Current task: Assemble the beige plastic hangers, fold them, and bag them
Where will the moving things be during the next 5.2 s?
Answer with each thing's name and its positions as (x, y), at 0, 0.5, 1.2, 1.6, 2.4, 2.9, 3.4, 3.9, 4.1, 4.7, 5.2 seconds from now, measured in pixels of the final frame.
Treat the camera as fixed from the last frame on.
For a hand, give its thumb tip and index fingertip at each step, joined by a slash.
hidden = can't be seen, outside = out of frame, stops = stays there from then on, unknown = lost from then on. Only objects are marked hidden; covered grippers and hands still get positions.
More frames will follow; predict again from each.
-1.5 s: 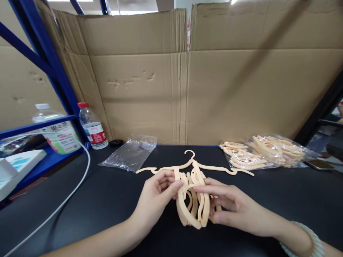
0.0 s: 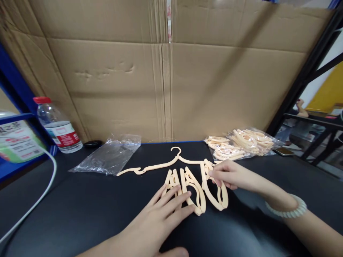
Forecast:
beige folding plastic hanger: (214, 186) (206, 183) (202, 186) stops
beige folding plastic hanger: (178, 158) (178, 158) (178, 158) (178, 158) (178, 158) (179, 157) (184, 139) (181, 138) (176, 148) (173, 152) (174, 154)
beige folding plastic hanger: (172, 187) (167, 180) (163, 188) (161, 190) stops
beige folding plastic hanger: (193, 191) (186, 182) (179, 184) stops
left hand: (187, 256)/(199, 209) (176, 231)/(191, 200) (160, 185)/(167, 183) (153, 184)/(154, 191) (153, 186)/(154, 193) (154, 186)/(156, 192) (154, 178)/(157, 179) (150, 168)/(145, 157) (150, 168)/(146, 159) (155, 173)/(148, 154) (157, 172)/(155, 166)
right hand: (207, 173)/(221, 187) (204, 183)/(210, 186) (215, 160)/(212, 161) (212, 163)/(206, 161) (209, 165)/(204, 162) (207, 164)/(207, 167) (212, 155)/(212, 156) (214, 156)/(211, 155) (213, 158)/(209, 159) (211, 162)/(205, 161) (217, 161)/(209, 158)

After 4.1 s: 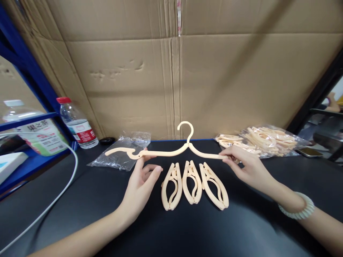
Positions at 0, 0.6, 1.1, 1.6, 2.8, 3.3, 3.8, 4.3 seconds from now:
beige folding plastic hanger: (188, 145) (185, 150) (186, 151) (187, 153) (189, 203) (194, 202) (194, 202) (198, 206)
left hand: (161, 165)/(157, 155) (166, 170)/(159, 151) (167, 169)/(166, 162) (167, 169)/(167, 163) (181, 179)/(178, 175) (185, 191)/(184, 175) (188, 190)/(185, 185) (191, 196)/(188, 189)
right hand: (226, 157)/(221, 157) (224, 161)/(217, 159) (230, 160)/(221, 156) (227, 162)/(216, 161) (210, 194)/(204, 189) (212, 208)/(191, 192) (212, 219)/(197, 206) (212, 218)/(193, 209)

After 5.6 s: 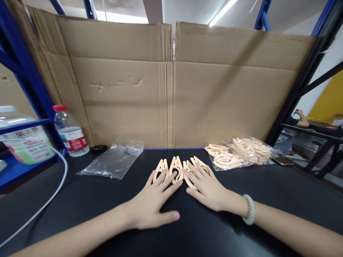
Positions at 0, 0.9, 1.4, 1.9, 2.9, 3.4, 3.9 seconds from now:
beige folding plastic hanger: (202, 168) (197, 160) (196, 160) (199, 159) stops
beige folding plastic hanger: (189, 173) (186, 160) stops
beige folding plastic hanger: (161, 171) (161, 159) stops
beige folding plastic hanger: (176, 169) (173, 157) stops
clear plastic bag: (114, 160) (107, 166) (101, 165) (158, 158) (188, 235) (192, 225) (187, 221)
left hand: (178, 218)/(183, 182) (132, 170)/(129, 156) (120, 163)/(122, 163) (138, 165)/(144, 165) outside/(192, 209) outside/(194, 211) (180, 248)/(194, 210)
right hand: (186, 189)/(181, 169) (191, 168)/(191, 170) (194, 165)/(192, 166) (211, 149)/(207, 152) outside/(176, 188) outside/(178, 187) (199, 198)/(187, 170)

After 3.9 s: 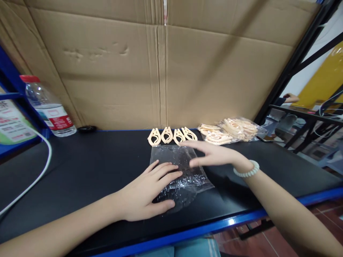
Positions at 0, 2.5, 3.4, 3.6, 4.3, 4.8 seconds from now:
beige folding plastic hanger: (189, 134) (231, 147) (205, 184) (197, 213) (193, 179) (189, 168)
clear plastic bag: (177, 176) (174, 176) (177, 180) (179, 179) (172, 184) (169, 184)
left hand: (171, 203)/(185, 175) (170, 192)/(179, 194) (166, 181)/(170, 185) (167, 180)/(170, 185) (169, 185)/(175, 185) (171, 187)/(176, 188)
right hand: (189, 166)/(178, 144) (246, 155)/(241, 149) (230, 191)/(224, 189) (240, 240)/(219, 223) (205, 203)/(195, 192) (201, 179)/(199, 182)

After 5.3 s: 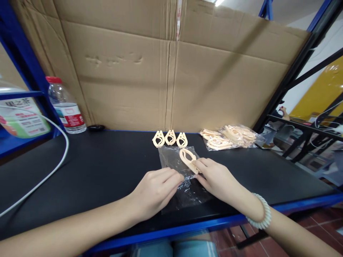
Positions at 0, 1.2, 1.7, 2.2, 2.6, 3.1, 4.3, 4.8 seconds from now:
beige folding plastic hanger: (182, 141) (188, 142) (205, 141) (204, 187) (195, 164) (190, 159) stops
beige folding plastic hanger: (170, 138) (170, 138) (170, 138) (170, 138) (170, 138) (170, 138) (173, 138) (179, 142)
left hand: (179, 182)/(182, 186) (175, 182)/(180, 187) (175, 182)/(182, 188) (174, 178)/(186, 176) (175, 179)/(187, 175) (176, 182)/(188, 181) (162, 164)/(169, 166) (165, 169)/(170, 171)
right hand: (199, 174)/(192, 165) (192, 141)/(186, 140) (215, 136)/(208, 133) (237, 214)/(214, 207) (198, 185)/(197, 186) (194, 175)/(198, 181) (178, 137)/(169, 134) (189, 146)/(184, 140)

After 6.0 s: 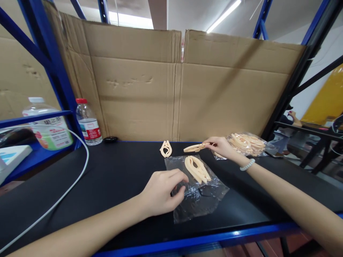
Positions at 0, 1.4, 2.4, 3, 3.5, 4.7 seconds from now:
beige folding plastic hanger: (166, 149) (166, 149) (166, 149) (166, 149) (168, 151) (194, 183)
beige folding plastic hanger: (196, 148) (205, 195) (177, 168) stops
left hand: (182, 187)/(187, 186) (184, 181)/(186, 182) (183, 185)/(186, 187) (186, 194)/(185, 198) (184, 196)/(183, 198) (183, 180)/(183, 184)
right hand: (206, 144)/(203, 145) (229, 209)/(216, 208) (186, 193)/(182, 187) (186, 147)/(175, 146) (171, 148)/(167, 148) (202, 196)/(199, 201)

